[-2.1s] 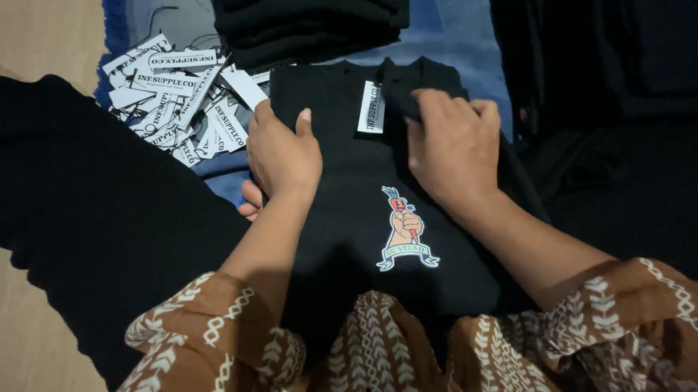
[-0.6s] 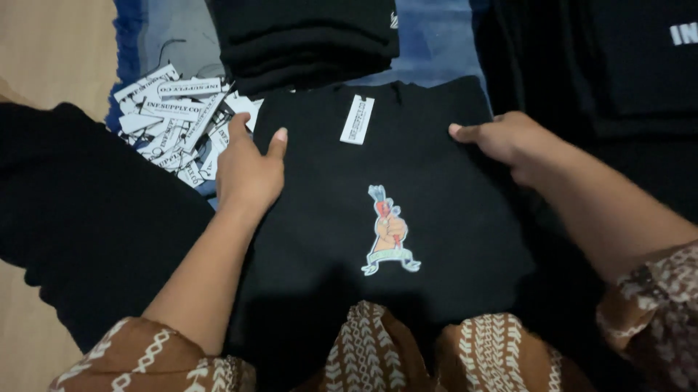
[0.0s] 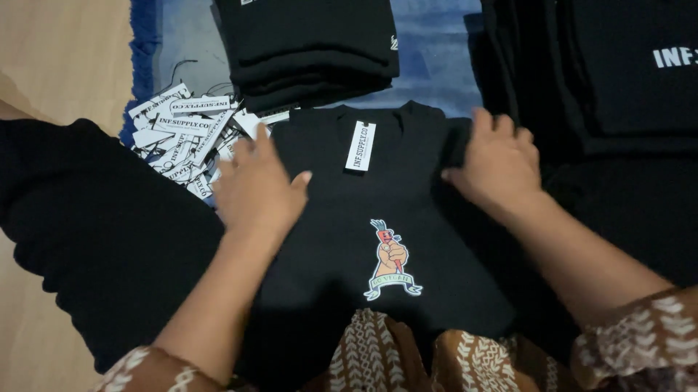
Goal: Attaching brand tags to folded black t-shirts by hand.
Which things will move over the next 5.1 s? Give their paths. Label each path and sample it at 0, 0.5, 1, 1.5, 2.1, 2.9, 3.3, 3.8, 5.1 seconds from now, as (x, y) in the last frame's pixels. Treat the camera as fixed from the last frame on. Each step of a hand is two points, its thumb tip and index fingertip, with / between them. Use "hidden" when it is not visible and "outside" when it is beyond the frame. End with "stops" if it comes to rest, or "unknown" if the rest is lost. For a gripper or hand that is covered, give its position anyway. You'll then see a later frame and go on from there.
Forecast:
left hand: (302, 178)/(258, 130) (384, 182)/(368, 139) (368, 146)/(365, 134) (369, 149)/(352, 126) (363, 145)/(363, 129) (375, 160)/(373, 144) (392, 167)/(372, 149) (379, 162)/(374, 153) (331, 156)/(304, 140)
right hand: (451, 175)/(480, 118) (396, 179)/(387, 146) (405, 186)/(379, 141) (404, 187)/(376, 141) (398, 187)/(383, 145) (404, 176)/(379, 155) (408, 164)/(398, 142) (402, 168)/(394, 154) (423, 161)/(426, 134)

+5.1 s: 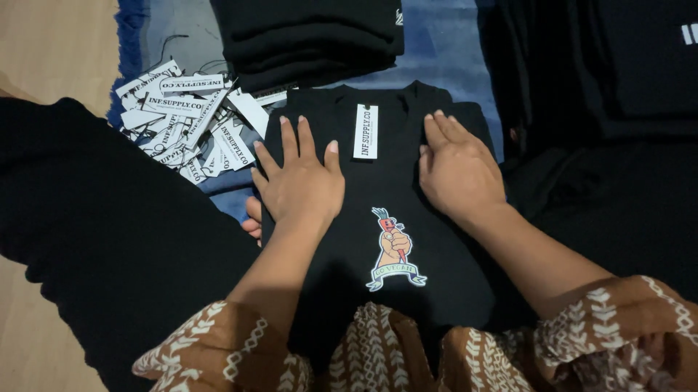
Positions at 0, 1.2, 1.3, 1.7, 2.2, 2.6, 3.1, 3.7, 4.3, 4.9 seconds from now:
white INF.SUPPLY.CO brand tag: (366, 132) (367, 110) (367, 111) (368, 113) (367, 131) (370, 132) (370, 132) (370, 132) (370, 132) (369, 126)
left hand: (328, 142)/(299, 125) (355, 129)/(355, 120) (352, 129)/(352, 121) (357, 131)/(355, 120) (371, 145)/(371, 137) (297, 126)/(290, 119) (300, 134)/(270, 102) (290, 139)/(260, 120) (288, 137)/(239, 120) (297, 128)/(273, 128)
right hand: (426, 147)/(429, 119) (397, 163)/(385, 125) (397, 165)/(384, 132) (401, 165)/(384, 136) (403, 163)/(384, 142) (446, 144)/(466, 115) (440, 144)/(466, 117) (450, 140)/(472, 116) (444, 134)/(481, 121) (458, 120)/(479, 108)

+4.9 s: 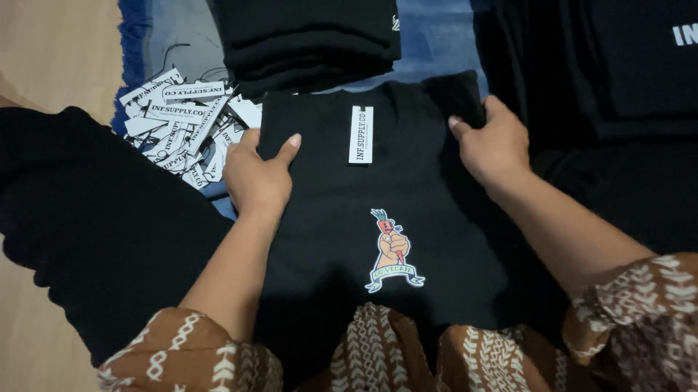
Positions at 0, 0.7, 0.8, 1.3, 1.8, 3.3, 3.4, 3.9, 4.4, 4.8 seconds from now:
folded black t-shirt with carrot print: (378, 219) (379, 219) (378, 219) (366, 199) (357, 205) (462, 151) (499, 115) outside outside outside
white INF.SUPPLY.CO brand tag: (361, 135) (361, 134) (361, 134) (347, 102) (333, 121) (466, 14) outside outside outside outside
left hand: (292, 138)/(269, 139) (305, 164)/(272, 153) (304, 162)/(273, 149) (281, 130)/(251, 131) (280, 148)/(253, 152) (364, 58)/(327, 50) (386, 16)/(336, 12) outside outside outside
right hand: (449, 126)/(470, 114) (441, 153)/(475, 139) (441, 155)/(465, 140) (433, 135)/(449, 115) (417, 158)/(433, 135) (539, 68)/(539, 57) (581, 41)/(582, 27) outside outside outside

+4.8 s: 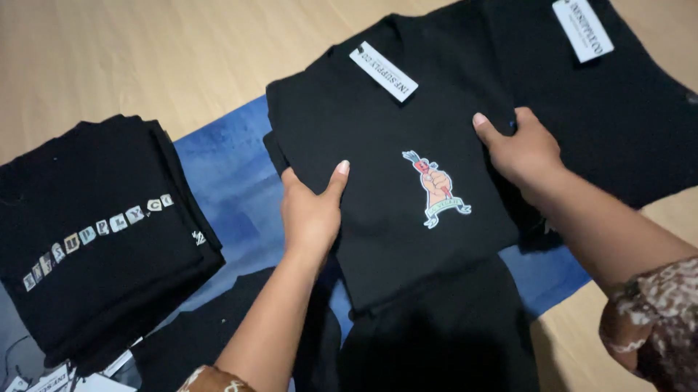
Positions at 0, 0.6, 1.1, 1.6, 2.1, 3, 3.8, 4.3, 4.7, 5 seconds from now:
folded black t-shirt with carrot print: (406, 166) (371, 151) stops
white INF.SUPPLY.CO brand tag: (384, 72) (381, 90) (381, 90) (381, 90) hidden hidden hidden hidden hidden hidden
white INF.SUPPLY.CO brand tag: (107, 385) (107, 385) (107, 385) (107, 385) (107, 385) (153, 337) (230, 370) (224, 363) (228, 362) (223, 366)
left hand: (345, 166)/(301, 169) (394, 189)/(365, 154) (369, 226)/(337, 195) (284, 308)/(262, 281) (270, 320)/(259, 288) (168, 327)/(164, 331) (272, 337)/(284, 348) (260, 335)/(281, 350) stops
right hand: (475, 121)/(506, 123) (418, 156)/(437, 125) (396, 167)/(431, 149) (284, 302)/(287, 265) (278, 314)/(276, 283) (263, 332)/(260, 301) (301, 322)/(262, 288) (285, 322)/(271, 302) (286, 327)/(274, 316) (283, 327)/(271, 293)

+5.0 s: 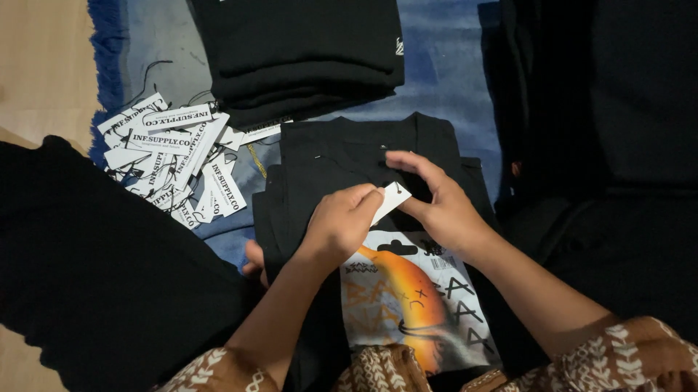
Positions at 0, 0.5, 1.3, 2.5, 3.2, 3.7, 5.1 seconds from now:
white INF.SUPPLY.CO brand tag: (384, 207) (379, 215) (374, 212) (314, 179) (289, 188) (287, 186) (288, 194)
left hand: (377, 197)/(383, 223) (379, 196)/(386, 203) (384, 195)/(386, 208) (306, 149)/(329, 152) (387, 177)/(389, 144) (404, 187)/(401, 187) (372, 152)/(367, 163)
right hand: (390, 201)/(387, 162) (400, 187)/(387, 193) (393, 187)/(391, 202) (423, 158)/(420, 186) (396, 169)/(396, 189) (404, 168)/(400, 199) (393, 160)/(394, 155)

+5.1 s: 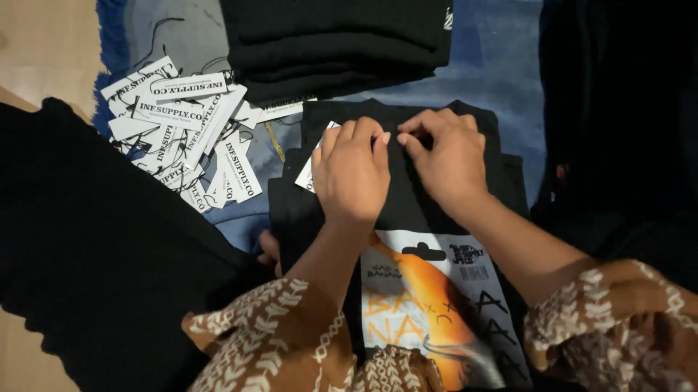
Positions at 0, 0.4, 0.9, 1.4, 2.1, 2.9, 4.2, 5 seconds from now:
white INF.SUPPLY.CO brand tag: (316, 159) (311, 170) (301, 176) (292, 169) (294, 167) (289, 162) (281, 158) (282, 157)
left hand: (385, 131)/(378, 142) (375, 126)/(371, 137) (365, 140)/(363, 135) (377, 118)/(357, 127) (374, 131)/(363, 147) (402, 139)/(392, 143) (403, 152)/(406, 138) (387, 156)/(401, 136)
right hand: (403, 140)/(404, 136) (398, 147)/(396, 128) (399, 133)/(403, 125) (395, 130)/(403, 130) (419, 132)/(404, 126) (412, 127)/(417, 129) (414, 155)/(414, 147) (414, 154)/(413, 148)

